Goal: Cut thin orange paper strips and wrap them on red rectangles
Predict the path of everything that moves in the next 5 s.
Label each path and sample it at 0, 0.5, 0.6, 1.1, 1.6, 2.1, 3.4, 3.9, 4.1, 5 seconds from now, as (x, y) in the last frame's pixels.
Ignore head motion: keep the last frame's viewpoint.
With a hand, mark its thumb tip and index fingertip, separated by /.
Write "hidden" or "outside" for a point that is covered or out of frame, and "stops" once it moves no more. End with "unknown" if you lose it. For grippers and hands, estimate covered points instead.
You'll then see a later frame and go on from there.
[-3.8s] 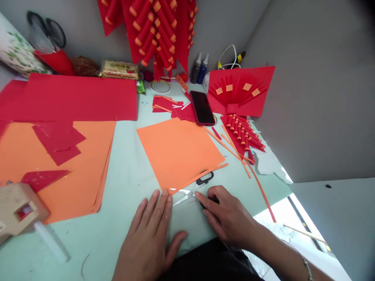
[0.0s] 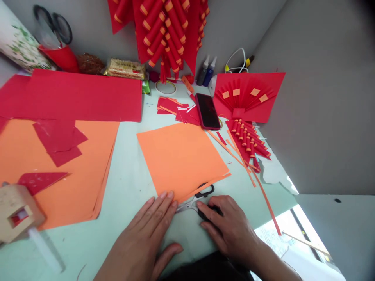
left hand: (179, 244)/(180, 206) (176, 241)/(177, 205) (176, 241)/(177, 205) (175, 241)/(177, 206) stops
right hand: (205, 224)/(198, 205) (207, 224)/(196, 206) (206, 224)/(195, 207) (205, 225)/(196, 207) (204, 226)/(194, 208) (206, 223)/(193, 208) (206, 222)/(193, 208) (208, 224)/(194, 208) (211, 224)/(193, 208) (214, 226)/(194, 209)

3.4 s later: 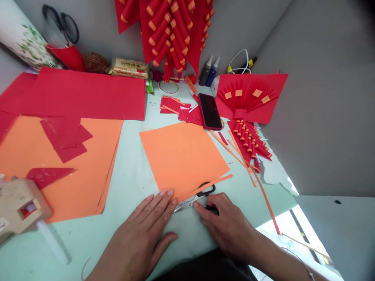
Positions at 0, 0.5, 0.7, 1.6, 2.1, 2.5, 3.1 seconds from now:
black-handled scissors: (192, 203) (192, 203) (192, 203) (193, 205) (192, 206) (192, 209) (211, 215)
right hand: (207, 220)/(194, 206) (209, 222)/(195, 206) (211, 222)/(194, 206) (214, 224)/(195, 207) (214, 228)/(194, 210) (212, 229)/(193, 211) (231, 237)/(213, 218)

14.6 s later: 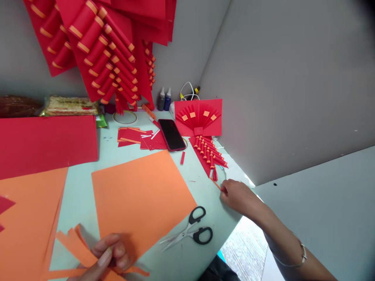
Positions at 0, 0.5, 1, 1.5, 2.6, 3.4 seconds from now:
bunch of thin orange paper strips: hidden hidden hidden (113, 268) (110, 249) (191, 177)
single thin orange paper strip: (219, 187) (213, 189) (193, 222) (131, 274) hidden hidden
right hand: (226, 191)/(224, 194) (223, 195)/(220, 198) (185, 203)/(182, 200) (121, 237)/(119, 228) (106, 267)/(123, 279) (184, 173)/(185, 180)

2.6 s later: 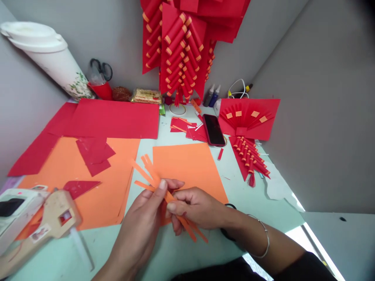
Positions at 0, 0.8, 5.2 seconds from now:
square orange paper sheet: (187, 172) (187, 172) (102, 169)
bunch of thin orange paper strips: (168, 197) (229, 170) (193, 175)
left hand: (171, 183)/(178, 186) (149, 194)/(148, 185) unknown
right hand: (167, 206)/(172, 222) (221, 165)/(220, 172) (125, 206)/(124, 209)

